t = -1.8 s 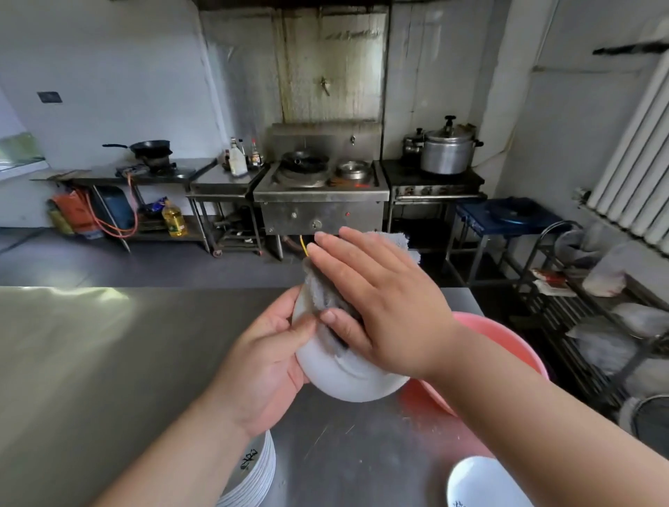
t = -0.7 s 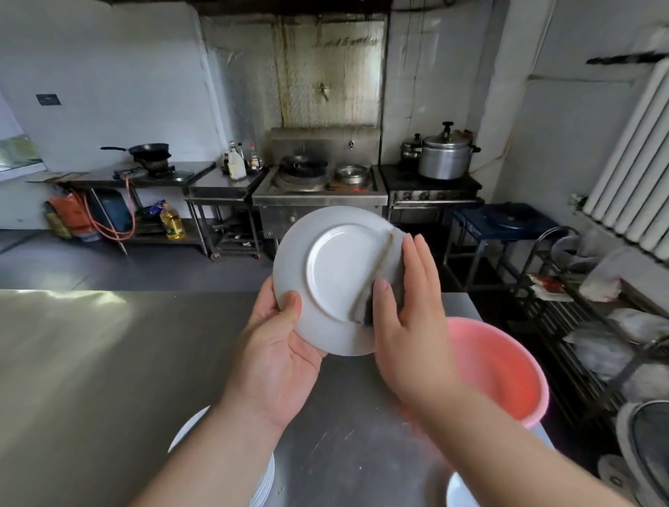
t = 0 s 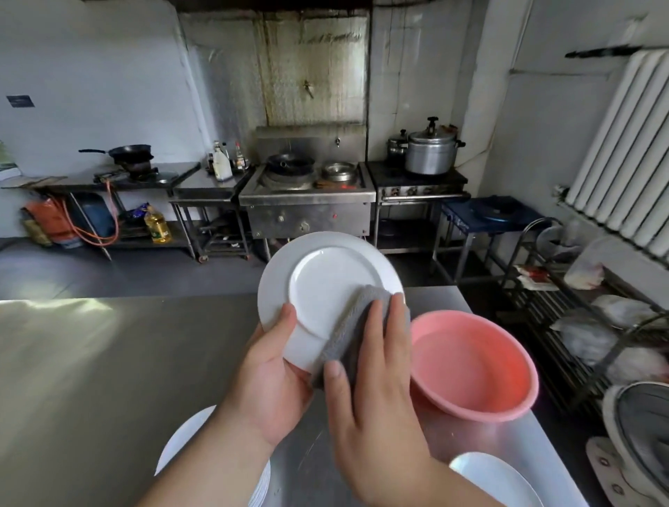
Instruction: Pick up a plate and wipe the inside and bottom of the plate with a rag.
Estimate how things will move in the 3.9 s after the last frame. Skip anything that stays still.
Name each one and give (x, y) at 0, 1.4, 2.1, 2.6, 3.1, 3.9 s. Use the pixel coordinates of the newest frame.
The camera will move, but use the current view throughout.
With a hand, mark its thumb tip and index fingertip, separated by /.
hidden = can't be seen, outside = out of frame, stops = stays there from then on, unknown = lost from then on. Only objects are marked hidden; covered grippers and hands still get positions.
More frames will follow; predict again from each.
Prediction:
gray rag: (353, 332) (509, 351) outside outside outside (354, 423)
white plate with calligraphy: (330, 301) (505, 331) (546, 491) outside outside (479, 494)
left hand: (299, 302)/(328, 287) (444, 319)/(492, 327) (495, 450)/(495, 459) (476, 499)/(442, 453) outside/(439, 458) (263, 412)/(258, 399)
right hand: (339, 357)/(382, 298) (493, 369)/(518, 325) (592, 484)/outside outside/(557, 503) outside/(545, 502) (340, 423)/(356, 429)

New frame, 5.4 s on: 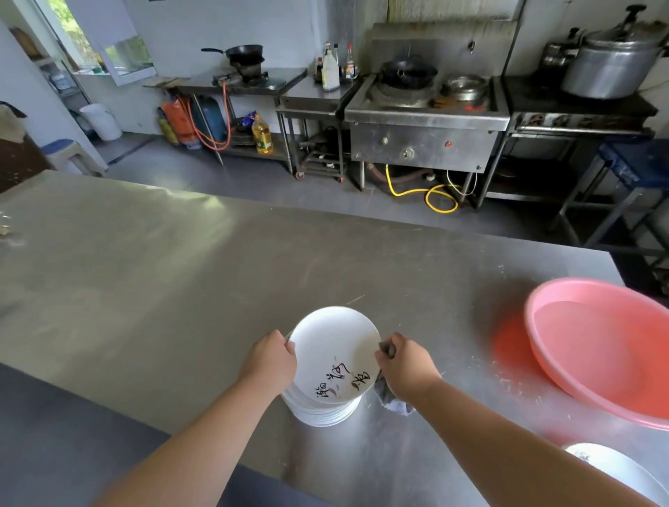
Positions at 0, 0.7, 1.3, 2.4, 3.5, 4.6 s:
gray rag: (390, 385) (513, 499) (484, 440) (469, 460) (481, 454) (481, 444)
white plate with calligraphy: (334, 354) (455, 448) (448, 448) (450, 451) (447, 453) (445, 454)
left hand: (286, 339)/(282, 351) (405, 440)/(407, 431) (421, 475)/(410, 417) (414, 474)/(406, 416) (416, 474)/(407, 418) (435, 494)/(416, 434)
right hand: (380, 351)/(381, 353) (512, 455)/(513, 469) (457, 446)/(460, 414) outside/(454, 476) (447, 489)/(471, 442) (463, 475)/(471, 427)

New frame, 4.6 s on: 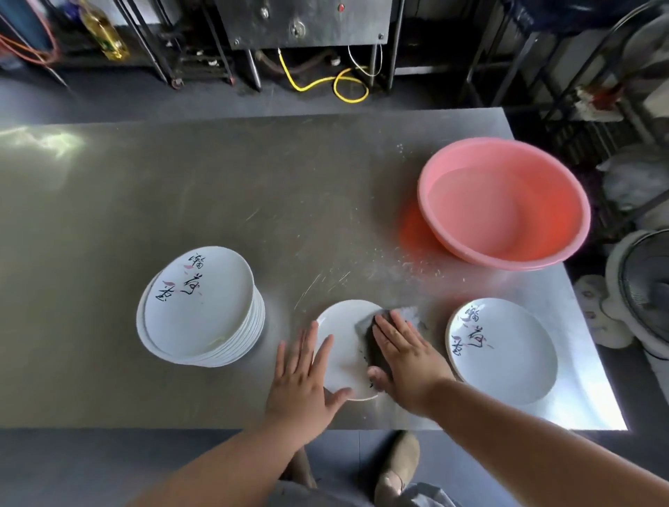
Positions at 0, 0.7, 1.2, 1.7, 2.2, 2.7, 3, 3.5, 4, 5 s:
gray rag: (385, 330) (384, 321) (381, 305) (396, 309) (396, 356) (398, 348) (426, 317) (371, 243) (367, 184) hidden
white plate with calligraphy: (355, 349) (354, 330) (355, 324) (351, 320) (348, 326) (350, 310) (354, 301) (355, 224) (319, 144) hidden
left hand: (348, 388)/(326, 340) (361, 366)/(320, 326) (342, 352)/(330, 310) (343, 352)/(322, 317) (337, 350)/(321, 328) (287, 285)/(311, 320) (303, 286)/(302, 274) (296, 235)/(311, 189) (239, 160)/(256, 66) unknown
right hand: (369, 364)/(376, 318) (367, 353)/(381, 310) (374, 335)/(378, 296) (377, 341)/(380, 303) (409, 338)/(399, 348) (398, 304)/(395, 316) (420, 299)/(413, 276) (339, 314)/(333, 234) (311, 380)/(339, 172) unknown

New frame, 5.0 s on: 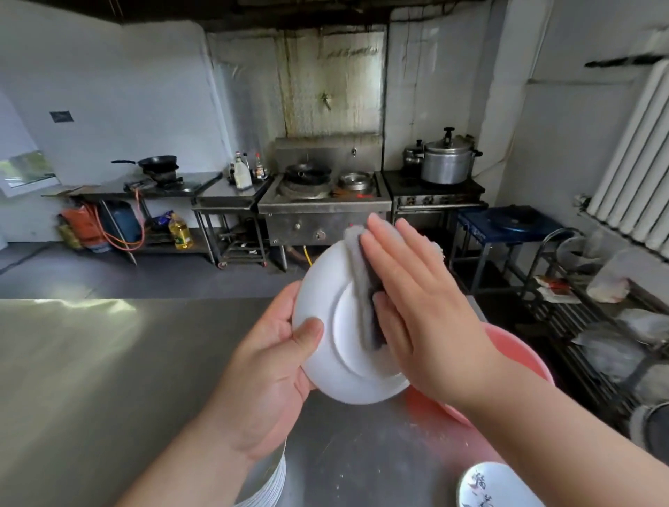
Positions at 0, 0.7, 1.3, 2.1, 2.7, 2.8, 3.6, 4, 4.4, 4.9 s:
gray rag: (371, 277) (382, 252) (384, 309) (403, 265) (392, 301) (387, 328) (400, 309) (425, 347) (594, 504) outside
white plate with calligraphy: (359, 322) (338, 288) (334, 286) (352, 307) (334, 299) (339, 300) (330, 320) (386, 352) (517, 469) (554, 503)
left hand: (328, 322)/(341, 277) (293, 294)/(309, 243) (294, 298)/(297, 253) (291, 282)/(342, 278) (304, 306)/(350, 292) (325, 313)/(372, 305) (300, 322)/(345, 311) (358, 351)/(402, 348) (490, 440)/(503, 450) (465, 430)/(479, 453)
right hand: (380, 285)/(369, 238) (390, 256)/(397, 193) (377, 334)/(409, 273) (407, 288)/(411, 238) (363, 332)/(403, 275) (354, 367)/(401, 304) (369, 347)/(391, 287) (423, 385)/(408, 338) (565, 448)/(597, 490) (615, 482)/outside

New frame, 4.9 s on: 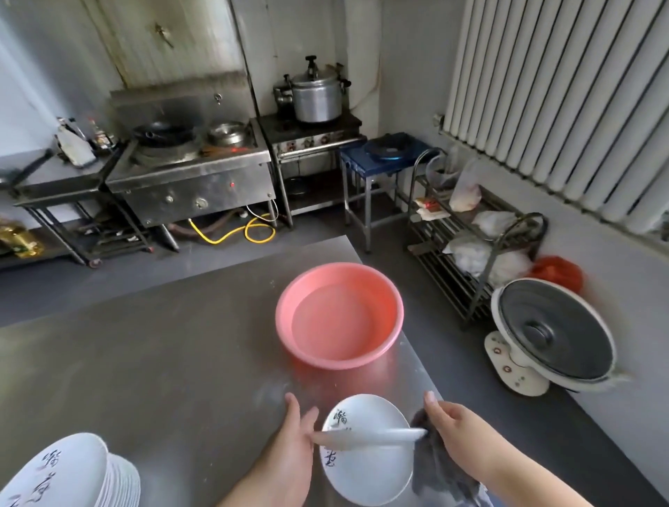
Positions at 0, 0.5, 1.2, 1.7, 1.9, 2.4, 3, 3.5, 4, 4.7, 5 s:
gray rag: (441, 460) (413, 432) (395, 402) (185, 444) (126, 472) (121, 485) (244, 485) outside (252, 464) (250, 458) (240, 493)
white plate with calligraphy: (368, 437) (366, 440) (343, 438) stops
white plate with calligraphy: (57, 479) (57, 479) (57, 479) (57, 479) (64, 502) (82, 497) (202, 470) (248, 495) (246, 497) (247, 495) (251, 493)
left hand: (294, 392)/(323, 403) (329, 442)/(324, 411) (309, 429)/(303, 409) (44, 485)/(48, 491) outside outside (149, 496)/(128, 478) outside/(200, 487) outside/(197, 495) outside/(198, 491) outside/(199, 493)
right hand: (421, 394)/(411, 429) (406, 428)/(403, 417) (390, 397)/(406, 404) (162, 439)/(184, 430) (92, 467)/(121, 455) (103, 460)/(117, 458) (235, 452)/(244, 461) (278, 482)/(286, 488) outside/(229, 487) outside/(241, 468) outside

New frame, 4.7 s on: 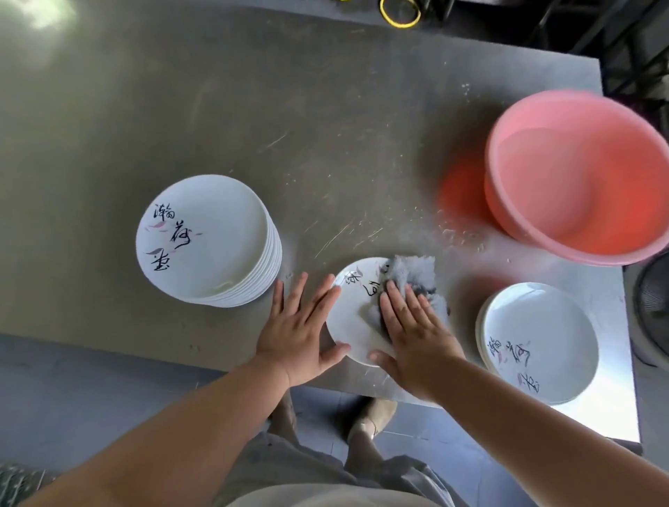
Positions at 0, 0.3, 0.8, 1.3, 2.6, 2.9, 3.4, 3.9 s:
gray rag: (408, 291) (387, 316) (384, 271) (396, 272) (410, 280) (423, 307) (419, 311) (416, 299)
white plate with calligraphy: (374, 312) (379, 311) (374, 314) (373, 311) (374, 306) (373, 303) (376, 298) (381, 282)
left hand: (346, 342)/(333, 285) (345, 340)/(331, 286) (342, 341)/(333, 287) (342, 343)/(332, 287) (348, 348)/(335, 307) (345, 346)/(345, 297) (374, 353)/(358, 314) (346, 321)/(349, 291)
right hand: (369, 346)/(388, 292) (362, 395)/(361, 330) (359, 325)/(362, 269) (375, 324)/(386, 273) (382, 329)/(399, 276) (379, 357)/(410, 310) (374, 364)/(403, 315) (373, 349)/(401, 302)

